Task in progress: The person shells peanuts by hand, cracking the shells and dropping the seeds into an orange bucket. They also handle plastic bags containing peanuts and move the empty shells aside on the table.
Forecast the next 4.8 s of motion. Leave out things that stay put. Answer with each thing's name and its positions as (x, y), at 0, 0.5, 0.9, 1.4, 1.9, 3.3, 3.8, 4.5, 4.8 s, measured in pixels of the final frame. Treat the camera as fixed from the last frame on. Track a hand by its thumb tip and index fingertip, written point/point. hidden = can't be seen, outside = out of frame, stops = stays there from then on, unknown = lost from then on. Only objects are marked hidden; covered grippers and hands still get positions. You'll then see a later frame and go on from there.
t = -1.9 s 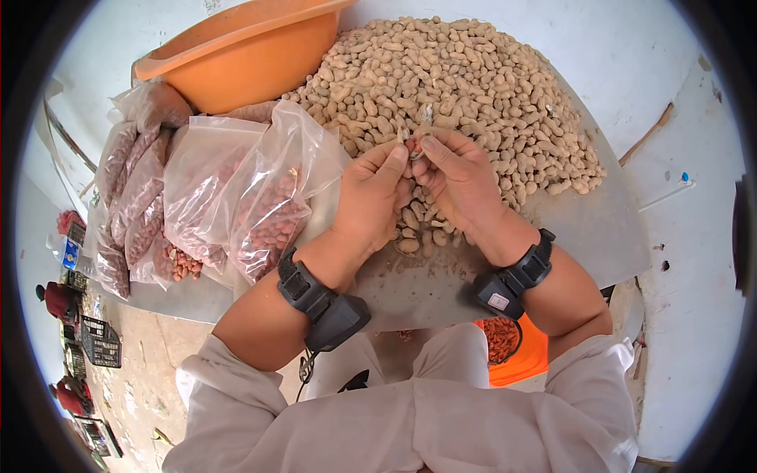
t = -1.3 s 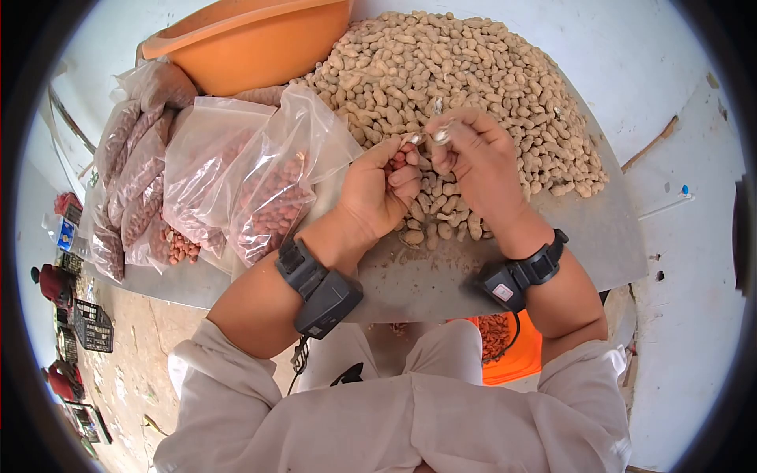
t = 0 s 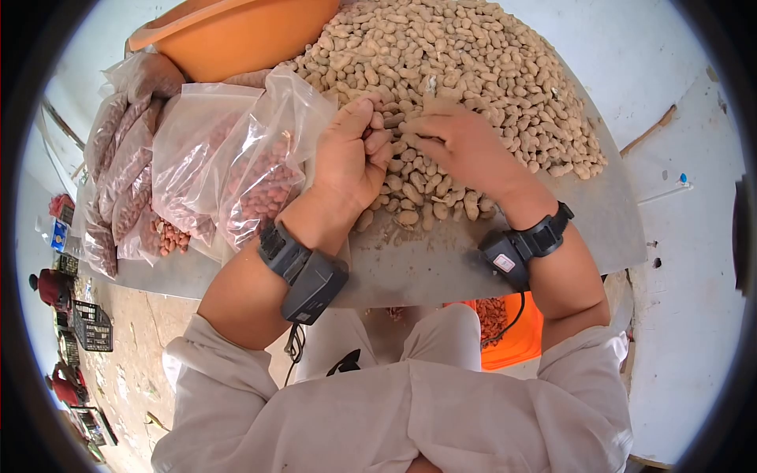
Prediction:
handful of red peanut kernels: (368, 132) (374, 129) (380, 126) (383, 126) (378, 122) hidden (391, 150) hidden hidden
tan peanut pod: hidden (434, 117) (424, 119) (411, 112) (407, 106) (427, 111) (420, 116) (413, 114) (404, 110)
left hand: (366, 101)/(376, 99) (385, 106)/(390, 100) (415, 117)/(416, 113) (412, 118)/(416, 113) (406, 112)/(412, 107) (403, 113)/(421, 104) (395, 117)/(400, 130) (412, 123)/(421, 121) (415, 118)/(422, 120)
right hand: (422, 143)/(413, 128) (429, 125)/(433, 115) (423, 128)/(425, 112) (424, 119)/(417, 116) (422, 116)/(412, 98) (430, 118)/(428, 93) (421, 133)/(415, 98) (440, 109)/(425, 100) (429, 114)/(417, 102)

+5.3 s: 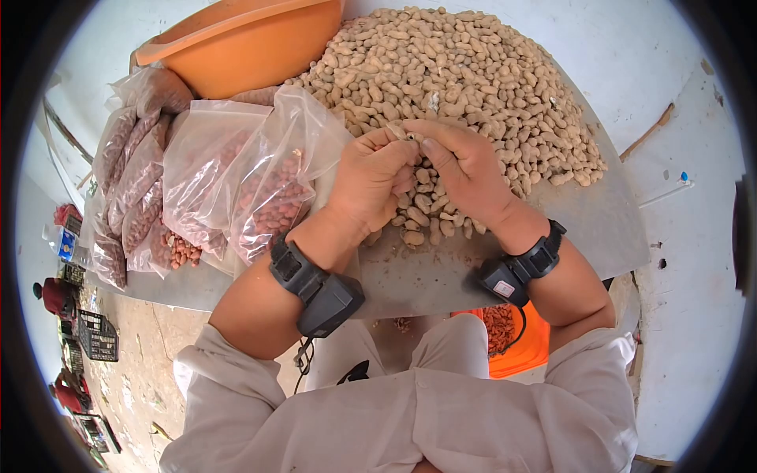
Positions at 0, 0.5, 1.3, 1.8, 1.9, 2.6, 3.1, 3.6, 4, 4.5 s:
handful of red peanut kernels: hidden hidden hidden (396, 166) (385, 156) (370, 150) hidden hidden hidden hidden
tan peanut pod: (405, 134) (417, 138) (406, 131) (410, 122) (414, 120) (458, 140) (424, 176) hidden hidden hidden
bunch of empty peanut shells: hidden hidden hidden hidden hidden hidden hidden (420, 221) (417, 224) (408, 246)
left hand: (414, 143)/(407, 147) (421, 149)/(413, 151) (410, 143)/(417, 138) (397, 131)/(410, 144) (384, 125)/(397, 139) (373, 118)/(383, 122) (381, 120)/(387, 120) (370, 115)/(381, 116) (370, 117)/(378, 124) (358, 117)/(360, 130)
right hand: (428, 143)/(414, 125) (434, 130)/(424, 128) (432, 130)/(425, 128) (432, 135)/(428, 125) (438, 131)/(434, 122) (451, 144)/(432, 127) (426, 176)/(411, 168) (443, 221)/(420, 200) (439, 214)/(424, 209) (421, 252)/(393, 236)

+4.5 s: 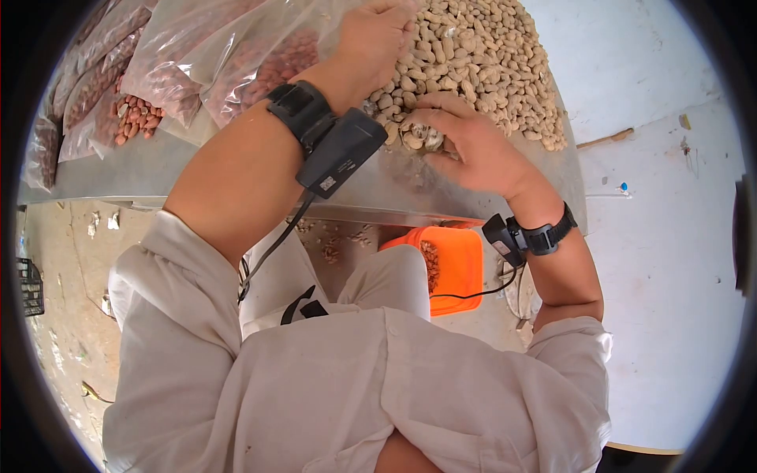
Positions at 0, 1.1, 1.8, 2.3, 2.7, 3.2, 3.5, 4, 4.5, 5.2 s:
bunch of empty peanut shells: (428, 136) (385, 161) (383, 164) (395, 152) (391, 162) (395, 164) (397, 164) (485, 150) (569, 219) hidden
right hand: (438, 145)/(417, 122) (402, 141)/(390, 134) (416, 141)/(410, 132) (390, 164)/(386, 120) (393, 186)/(381, 146) (404, 175)/(385, 154) (406, 169)/(393, 155) (478, 159)/(472, 151) (573, 221)/(573, 209) (513, 283)/(511, 280)

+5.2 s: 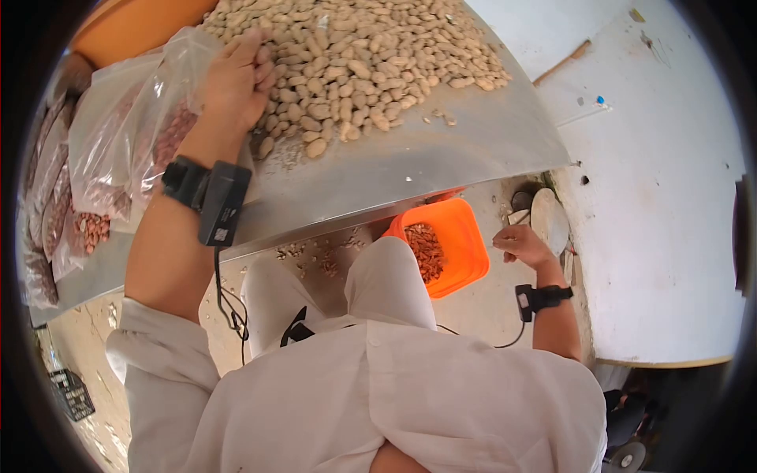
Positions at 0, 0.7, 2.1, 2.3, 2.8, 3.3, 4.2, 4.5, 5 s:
whitish peanut shell fragment: (323, 21) (323, 21) hidden hidden hidden hidden hidden hidden (503, 149)
right hand: (498, 245)/(498, 241) (342, 108)/(324, 105) (343, 32)/(337, 24) (333, 39)/(331, 30) (334, 38)/(334, 32) (342, 12)/(324, 9) (345, 24)/(336, 5) (345, 17)/(343, 3) (488, 164)/(490, 163)

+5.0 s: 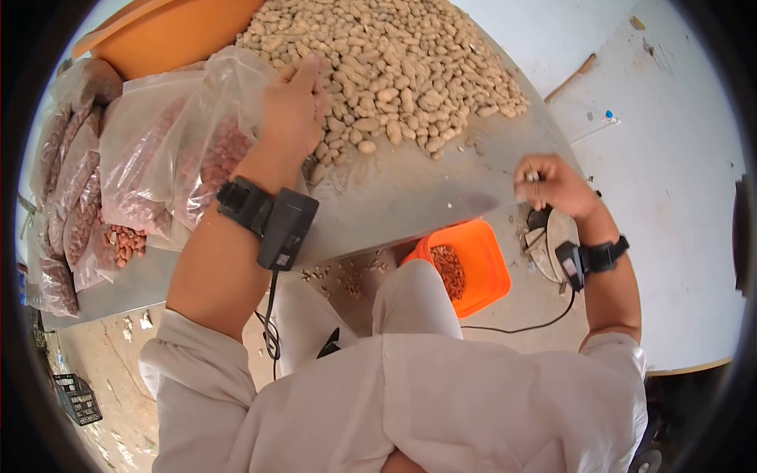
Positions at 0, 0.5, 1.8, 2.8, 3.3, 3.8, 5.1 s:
handful of red peanut kernels: hidden hidden hidden (322, 80) (315, 76) (326, 101) (315, 92)
tan peanut pod: hidden hidden (355, 65) (347, 72) (349, 64) (338, 77) hidden
left hand: (314, 60)/(322, 66) (321, 60)/(330, 62) (350, 63)/(357, 58) (345, 69)/(351, 73) (335, 61)/(346, 61) (322, 68)/(333, 77) (313, 58)/(327, 60)
right hand: (520, 190)/(521, 189) (531, 223)/(524, 208) (369, 57)/(360, 56) (353, 78)/(354, 95) (360, 62)/(350, 74) (349, 82)/(345, 63) (385, 80)/(386, 77)

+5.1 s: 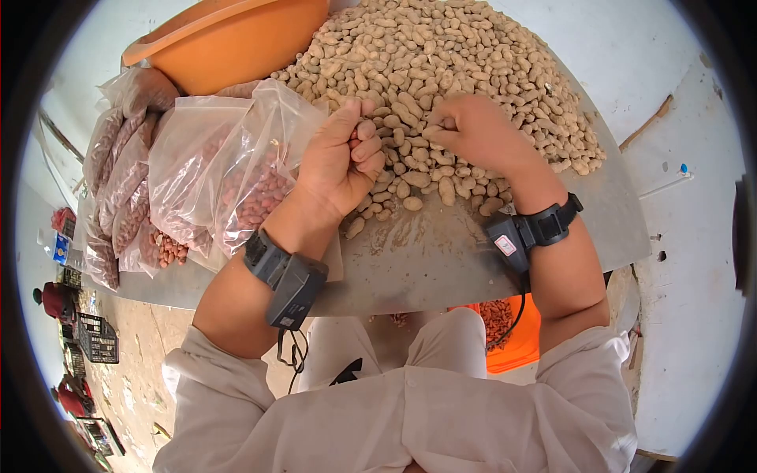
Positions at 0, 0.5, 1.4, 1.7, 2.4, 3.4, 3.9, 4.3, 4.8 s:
handful of red peanut kernels: (355, 142) (360, 141) (371, 139) (370, 139) (367, 133) (374, 152) (380, 161) (378, 157) (357, 144)
tan peanut pod: (432, 130) (407, 117) (403, 121) (400, 121) (398, 111) (386, 120) (394, 128) (396, 126) hidden
left hand: (353, 102)/(369, 105) (393, 118)/(406, 122) (404, 134)/(403, 129) (404, 130)/(403, 128) (397, 122)/(402, 122) (372, 113)/(385, 128) (377, 121)/(390, 137) (378, 120)/(389, 132) (356, 102)/(375, 111)
right hand: (439, 128)/(443, 124) (415, 124)/(409, 113) (406, 113)/(397, 108) (407, 115)/(398, 111) (412, 109)/(405, 105) (402, 120)/(393, 117) (398, 138)/(386, 121) (410, 122)/(401, 113) (458, 77)/(445, 84)

